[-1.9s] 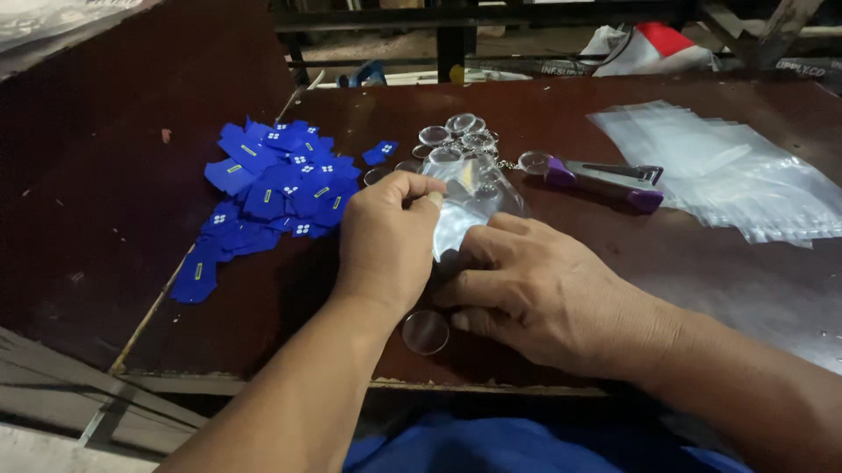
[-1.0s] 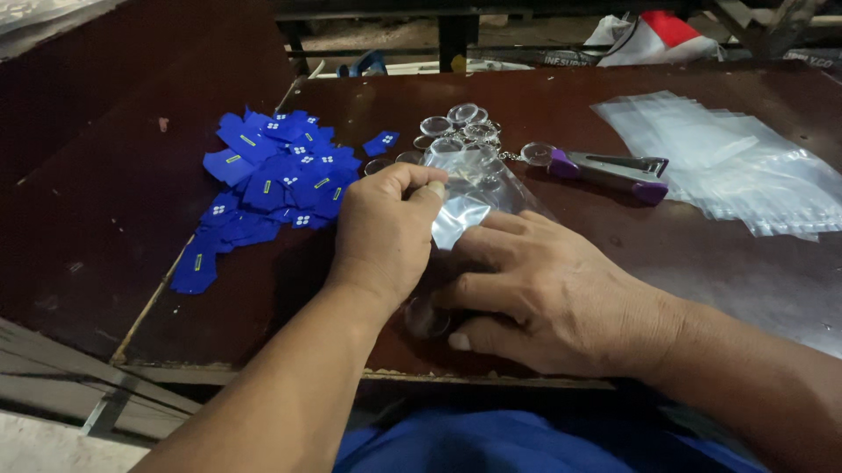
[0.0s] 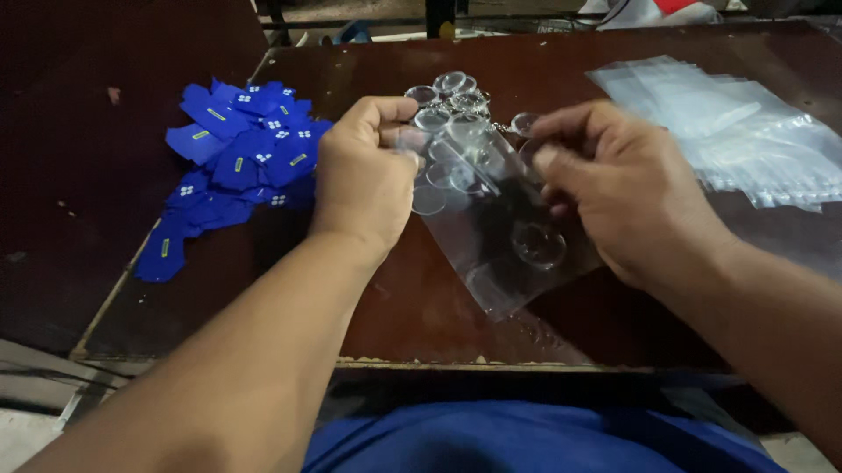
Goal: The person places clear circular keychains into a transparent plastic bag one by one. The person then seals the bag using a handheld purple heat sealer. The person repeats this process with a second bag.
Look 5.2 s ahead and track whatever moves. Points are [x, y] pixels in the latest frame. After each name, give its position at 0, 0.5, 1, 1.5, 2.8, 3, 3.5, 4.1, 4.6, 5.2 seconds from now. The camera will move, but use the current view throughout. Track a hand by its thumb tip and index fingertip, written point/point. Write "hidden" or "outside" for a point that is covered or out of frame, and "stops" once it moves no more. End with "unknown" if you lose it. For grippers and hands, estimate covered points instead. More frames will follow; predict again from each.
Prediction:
transparent plastic bag with a keychain inside: [507, 223] [507, 218] [512, 202] [521, 179] [520, 187] [519, 185] [513, 195] [506, 202] [508, 213] [479, 214]
clear round plastic disc: [537, 158] [507, 171] [505, 177] [529, 148] [525, 171] [524, 170] [531, 164] [537, 164] [534, 162] [544, 124]
left hand: [403, 162]/[419, 109] [415, 179]/[448, 127] [429, 158]/[442, 99] [483, 177]/[456, 114] [466, 172]/[460, 193] [463, 172]/[461, 189] [462, 159]/[460, 162] [442, 157]/[452, 167] [443, 145]/[448, 163] [436, 146]/[441, 160]
right hand: [538, 156]/[531, 136] [510, 179]/[514, 180] [491, 184]/[493, 182] [527, 155]/[537, 160] [523, 164]/[526, 169] [523, 165]/[526, 168] [527, 162]/[533, 165] [527, 162]/[536, 167] [527, 160]/[535, 163] [549, 120]/[554, 118]

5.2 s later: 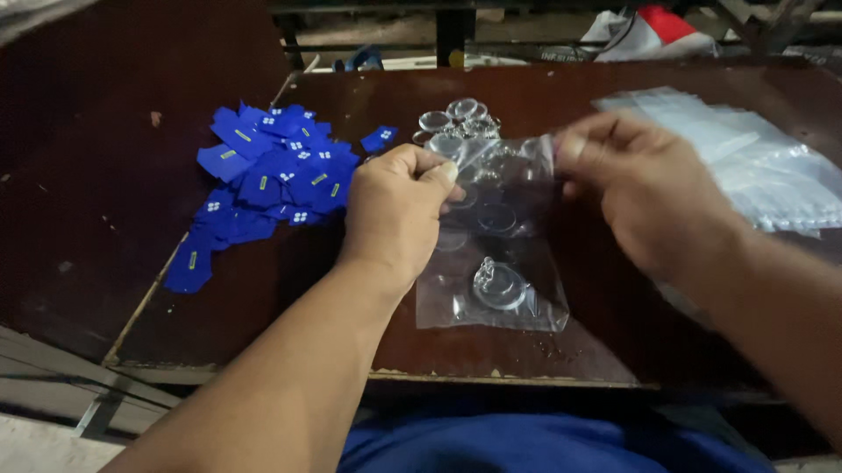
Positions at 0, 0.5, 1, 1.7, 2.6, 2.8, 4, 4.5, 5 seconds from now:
transparent plastic bag with a keychain inside: [492, 234] [488, 242] [488, 237] [489, 226] [475, 232] [477, 229] [496, 232] stops
clear round plastic disc: [555, 151] [503, 125] [513, 130] [509, 253] hidden hidden [510, 146] [535, 245] [531, 241]
left hand: [452, 169]/[457, 182] [461, 157]/[463, 178] [457, 159]/[466, 160] [449, 162]/[455, 161] [453, 165]/[455, 180] [446, 168]/[451, 173] [453, 167]/[458, 180] [450, 165]/[452, 172] [447, 171]/[451, 176]
right hand: [560, 147]/[564, 145] [509, 118]/[510, 125] [519, 125]/[518, 129] [563, 164]/[554, 138] [499, 281]/[475, 259] [507, 265]/[500, 249] [510, 135]/[511, 141] [587, 146]/[570, 133] [537, 255]/[527, 224]

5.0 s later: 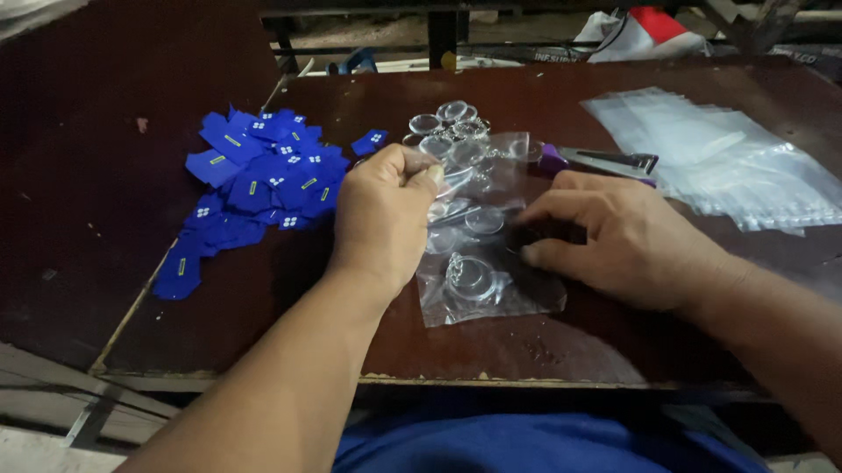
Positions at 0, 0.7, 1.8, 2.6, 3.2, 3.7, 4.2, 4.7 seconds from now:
transparent plastic bag with a keychain inside: [487, 229] [497, 235] [497, 247] [492, 240] [493, 240] stops
clear round plastic disc: [524, 240] [543, 223] [509, 138] [533, 243] [533, 239] [545, 215] [501, 141] [510, 137]
right hand: [529, 255]/[520, 224] [553, 230]/[538, 202] [510, 128]/[514, 135] [560, 182]/[543, 172] [535, 254]/[528, 223] [555, 211]/[543, 205] [503, 130]/[501, 139] [506, 124]/[498, 105]

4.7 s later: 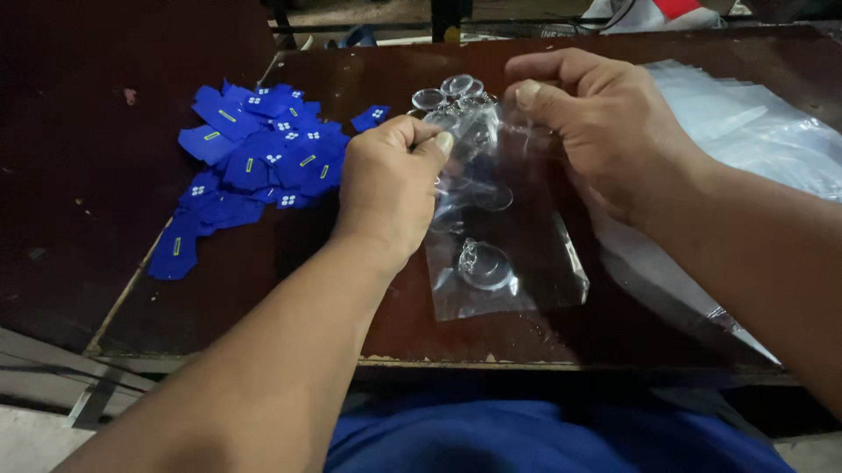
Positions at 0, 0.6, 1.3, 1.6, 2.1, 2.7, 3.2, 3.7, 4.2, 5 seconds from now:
clear round plastic disc: [517, 105] [536, 237] [574, 193] [580, 181] [575, 185] [515, 111] [517, 103] [525, 170] [533, 228] [542, 222]
right hand: [513, 91]/[504, 71] [554, 236]/[530, 191] [582, 193]/[583, 191] [581, 185]/[569, 184] [578, 188]/[566, 183] [524, 104]/[516, 110] [522, 100]/[520, 97] [520, 90]/[505, 83] [564, 199]/[543, 179] [556, 238]/[544, 207]

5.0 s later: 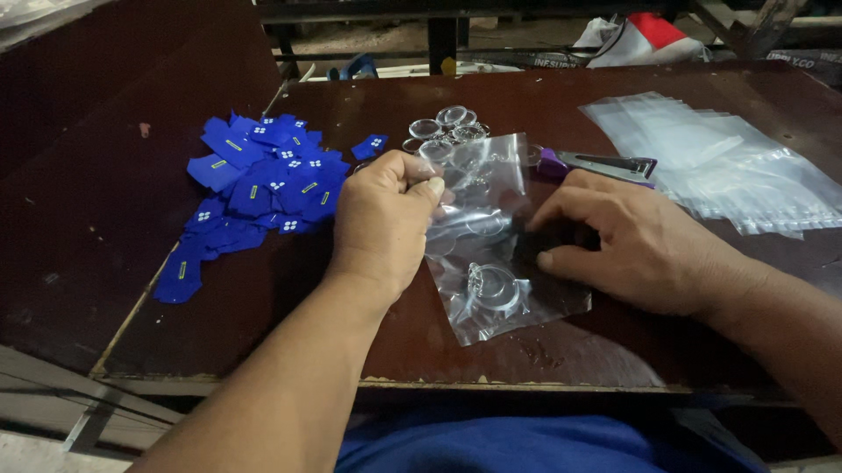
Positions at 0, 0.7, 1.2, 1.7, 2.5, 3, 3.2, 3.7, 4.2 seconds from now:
clear round plastic disc: [533, 247] [535, 110] [508, 176] [514, 118] [508, 119] [501, 131] [506, 143] [506, 132] [504, 124]
right hand: [546, 263]/[535, 233] [546, 106]/[538, 108] [507, 170]/[516, 169] [519, 108]/[522, 118] [508, 113]/[516, 114] [500, 130]/[507, 130] [501, 142]/[513, 137] [502, 132]/[511, 133] [505, 119]/[509, 124]

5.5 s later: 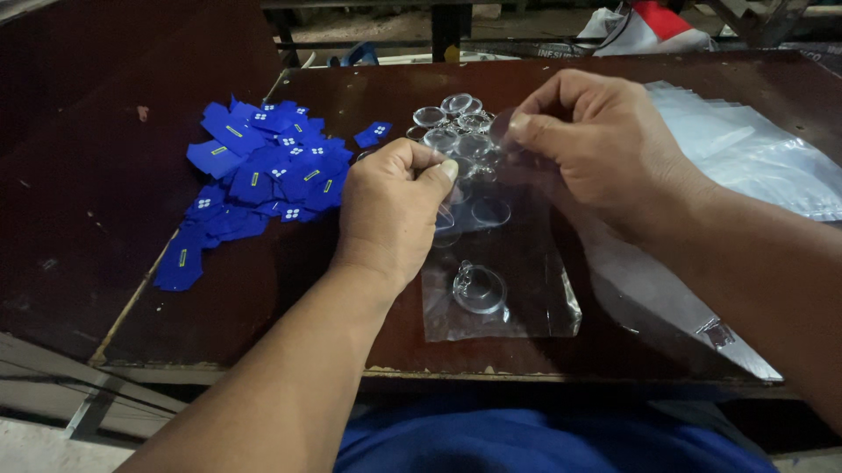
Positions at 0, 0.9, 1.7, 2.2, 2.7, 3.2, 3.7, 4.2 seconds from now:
transparent plastic bag with a keychain inside: [499, 239] [499, 241] [500, 234] [499, 231] [493, 181] [502, 179] [530, 155] [542, 128]
clear round plastic disc: [509, 130] [515, 125] [511, 120] [509, 200] [488, 212] [489, 207] [491, 215] [506, 208]
left hand: [453, 166]/[454, 179] [450, 164]/[450, 170] [445, 157]/[448, 166] [442, 155]/[447, 166] [451, 174]/[451, 169] [456, 178]/[456, 174] [464, 153]/[456, 169] [466, 156]/[458, 184]
right hand: [502, 126]/[514, 130] [514, 112]/[518, 125] [513, 107]/[510, 111] [525, 132]/[518, 127] [559, 57]/[540, 61] [512, 154]/[514, 161] [539, 149]/[540, 147] [554, 123]/[559, 120]

